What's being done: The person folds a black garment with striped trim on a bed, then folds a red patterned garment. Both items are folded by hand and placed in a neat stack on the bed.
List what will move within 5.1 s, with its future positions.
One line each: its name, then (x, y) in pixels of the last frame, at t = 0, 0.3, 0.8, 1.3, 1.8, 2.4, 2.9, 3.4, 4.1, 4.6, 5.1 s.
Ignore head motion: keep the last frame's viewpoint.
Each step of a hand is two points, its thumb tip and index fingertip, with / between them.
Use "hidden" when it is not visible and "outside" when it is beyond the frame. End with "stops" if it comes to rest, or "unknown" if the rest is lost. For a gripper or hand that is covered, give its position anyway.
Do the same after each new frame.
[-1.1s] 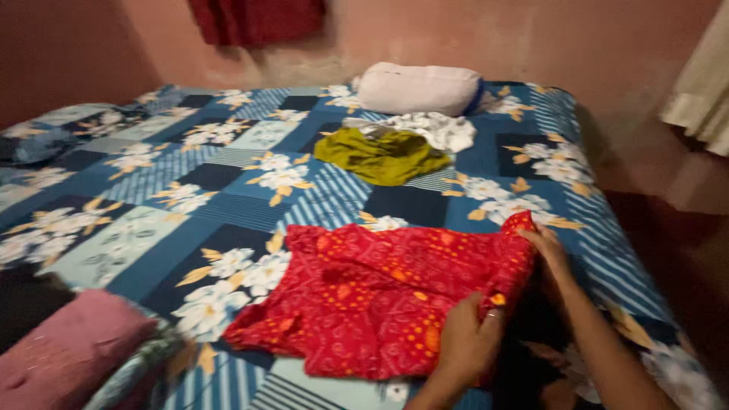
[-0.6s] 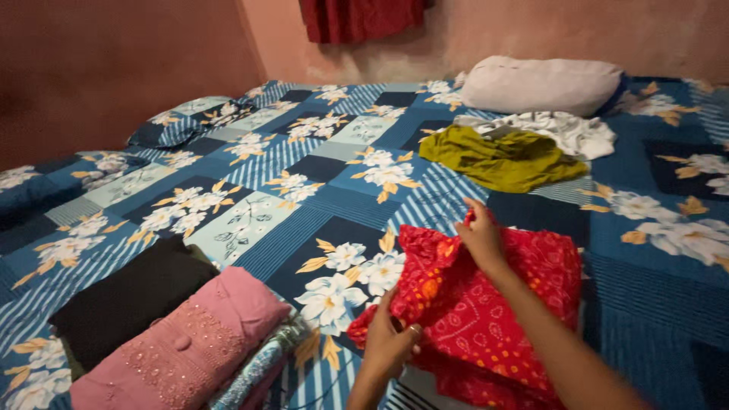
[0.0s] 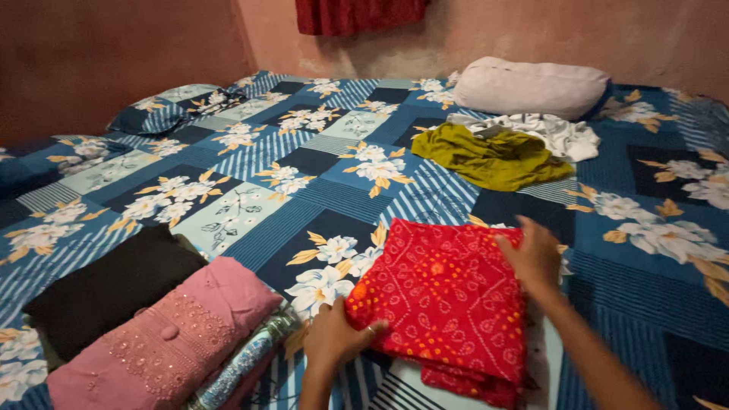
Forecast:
red patterned garment: (447, 305) (445, 306) (464, 301) (574, 368) outside (569, 377) (569, 379) (570, 375) (565, 388) (579, 396) (581, 390)
left hand: (382, 327)/(347, 303) (379, 306)/(370, 303) (511, 403)/(497, 326) (564, 409)/(566, 399) (477, 305)/(495, 309) (486, 340)/(462, 339) (467, 333)/(462, 334) (471, 318)/(465, 326) outside/(521, 344) (493, 371)/(450, 356) (493, 362)/(489, 356)
right hand: (498, 239)/(521, 219) (495, 277)/(494, 267) (538, 302)/(532, 287) (675, 322)/(674, 291) outside/(701, 279) (630, 340)/(633, 334) (655, 312)/(642, 320) (611, 288)/(605, 297) (603, 388)/(622, 338) (654, 362)/(673, 351) (662, 357)/(640, 351)

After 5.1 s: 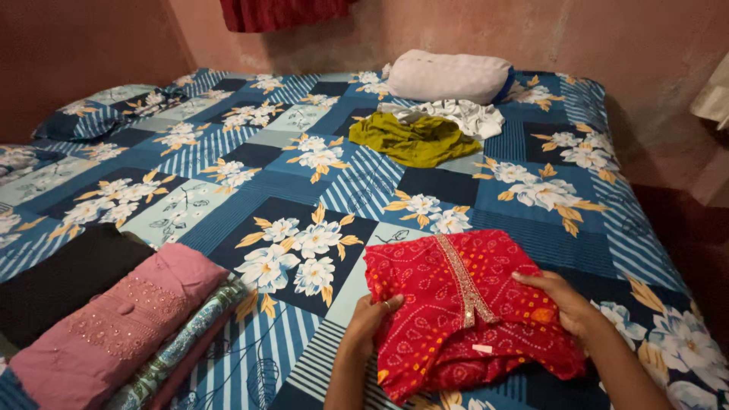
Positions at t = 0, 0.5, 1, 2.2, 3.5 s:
red patterned garment: (465, 307) (458, 234) (442, 199) (401, 280) (142, 292)
left hand: (400, 297)/(400, 296) (381, 243)/(366, 216) (359, 226)/(356, 222) (335, 276)/(336, 273) (92, 261)/(134, 279)
right hand: (514, 272)/(507, 274) (536, 252)/(542, 202) (525, 218)/(532, 194) (461, 253)/(456, 246) (155, 228)/(168, 263)

